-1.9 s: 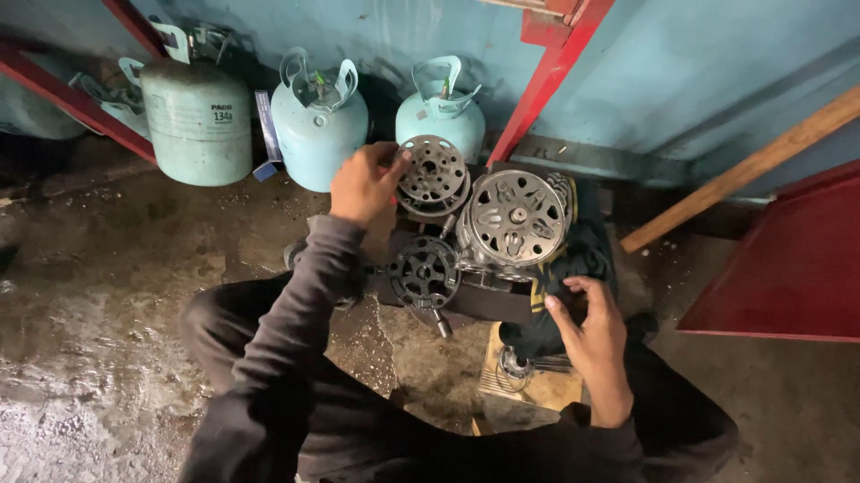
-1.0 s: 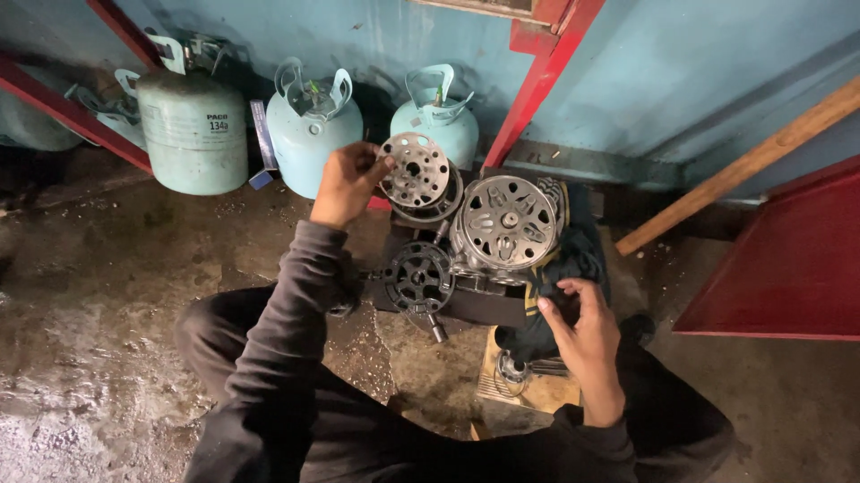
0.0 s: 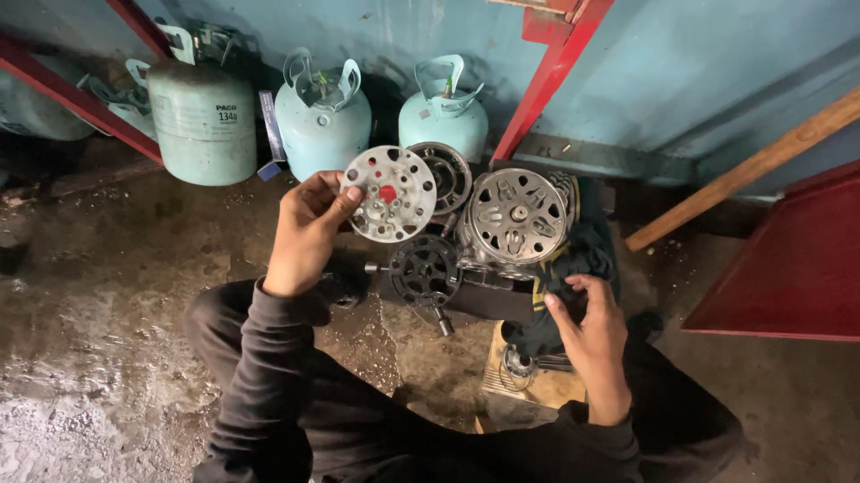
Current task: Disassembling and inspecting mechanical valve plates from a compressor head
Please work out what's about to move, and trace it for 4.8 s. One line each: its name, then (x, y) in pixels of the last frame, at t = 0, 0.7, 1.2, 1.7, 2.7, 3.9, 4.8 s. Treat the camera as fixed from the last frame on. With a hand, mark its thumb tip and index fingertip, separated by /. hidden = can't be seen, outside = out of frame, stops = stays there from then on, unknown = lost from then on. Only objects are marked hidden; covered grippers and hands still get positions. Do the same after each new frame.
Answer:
round perforated silver valve plate: (388, 193) (451, 243) (416, 271) (418, 284) (416, 311) (389, 255) (405, 279)
left hand: (358, 191)/(360, 186) (424, 240)/(417, 233) (389, 284)/(379, 280) (391, 311)/(377, 302) (417, 342)/(387, 334) (371, 287)/(361, 266) (384, 310)/(389, 269)
right hand: (549, 299)/(571, 281) (564, 283)/(618, 263) (443, 338)/(454, 316) (429, 321)/(434, 307) (436, 330)/(458, 296) (514, 309)/(527, 292) (553, 277)/(602, 268)

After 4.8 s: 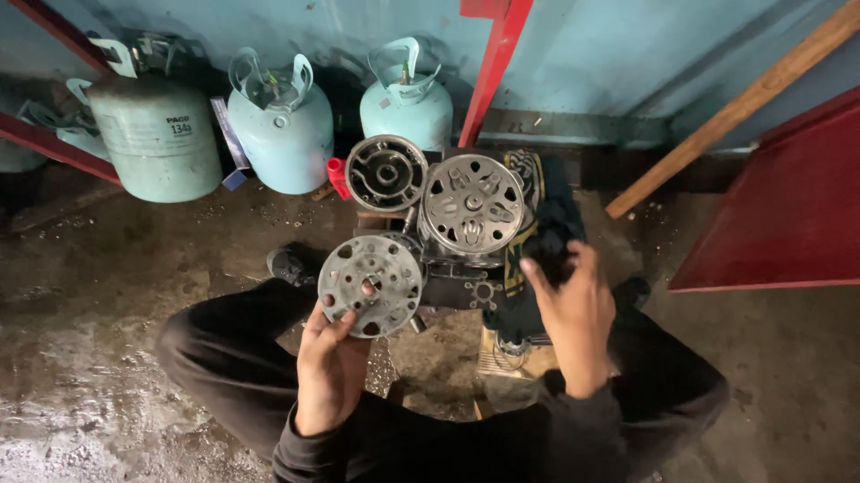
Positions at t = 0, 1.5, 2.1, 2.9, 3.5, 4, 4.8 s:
round perforated silver valve plate: (370, 286) (475, 320) (483, 307) (479, 314) (487, 307) (483, 318) (496, 292)
dark wiping rag: (551, 250) (475, 302) (479, 337) (508, 339) (518, 318) (491, 298) (482, 319)
left hand: (349, 320)/(352, 277) (439, 302)/(492, 265) (436, 301)/(493, 258) (437, 301)/(503, 262) (445, 297)/(511, 254) (458, 300)/(514, 273) (450, 306)/(493, 287)
right hand: (522, 266)/(572, 249) (488, 331)/(481, 317) (501, 381)/(486, 361) (526, 363)/(508, 346) (510, 346)/(504, 329) (489, 331)/(484, 318) (486, 329)/(480, 307)

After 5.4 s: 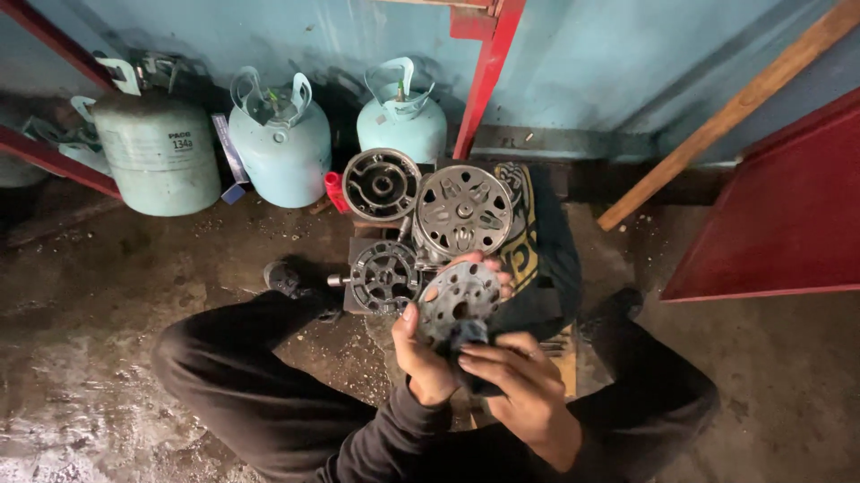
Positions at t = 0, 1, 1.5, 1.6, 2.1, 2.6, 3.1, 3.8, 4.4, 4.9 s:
round perforated silver valve plate: (458, 306) (459, 302) (475, 316) (468, 307) (476, 307) (499, 302) (483, 315) (485, 322) (495, 310) (480, 318)
dark wiping rag: (470, 352) (483, 344) (515, 327) (497, 346) (490, 338) (473, 327) (482, 365) (517, 313) (478, 327) (512, 343)
left hand: (410, 308)/(475, 255) (414, 298)/(477, 250) (431, 310)/(496, 261) (423, 304)/(488, 255) (426, 300)/(489, 262) (444, 322)/(481, 303) (436, 309)/(498, 277) (440, 311)/(483, 284) (442, 317)/(499, 284) (430, 295)/(503, 267)
right hand: (477, 375)/(465, 355) (478, 356)/(478, 331) (507, 331)/(511, 312) (490, 363)/(488, 338) (485, 364)/(484, 338) (467, 337)/(464, 321) (506, 398)/(476, 374) (508, 308)/(507, 290) (472, 340)/(467, 331) (509, 376)/(498, 357)

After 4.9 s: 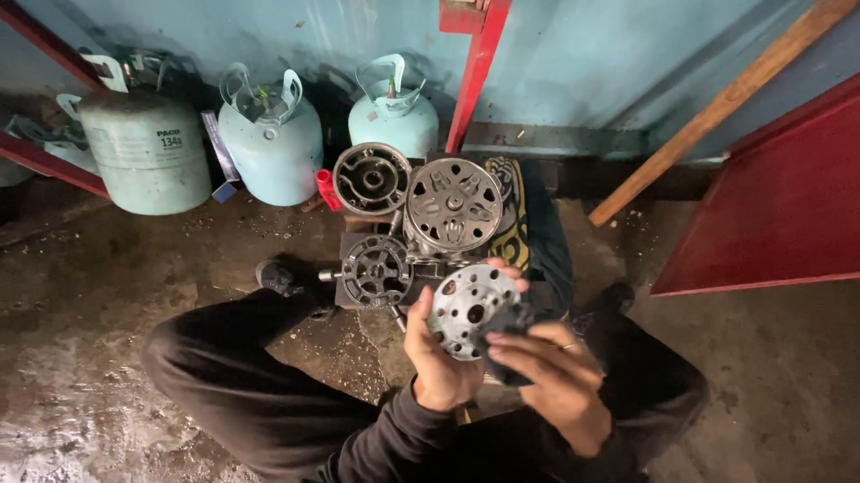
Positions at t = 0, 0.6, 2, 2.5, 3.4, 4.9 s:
round perforated silver valve plate: (474, 313) (463, 302) (435, 309) (420, 300) (429, 298) (430, 308)
dark wiping rag: (507, 338) (467, 342) (493, 373) (443, 304) (440, 336) (487, 326)
left hand: (424, 290)/(497, 262) (408, 292)/(482, 259) (372, 301)/(454, 238) (390, 301)/(445, 273) (367, 289)/(448, 249) (380, 298)/(445, 251)
right hand: (504, 371)/(493, 352) (476, 366)/(459, 348) (474, 370)/(486, 347) (423, 336)/(432, 281) (459, 357)/(426, 332) (487, 323)/(474, 310)

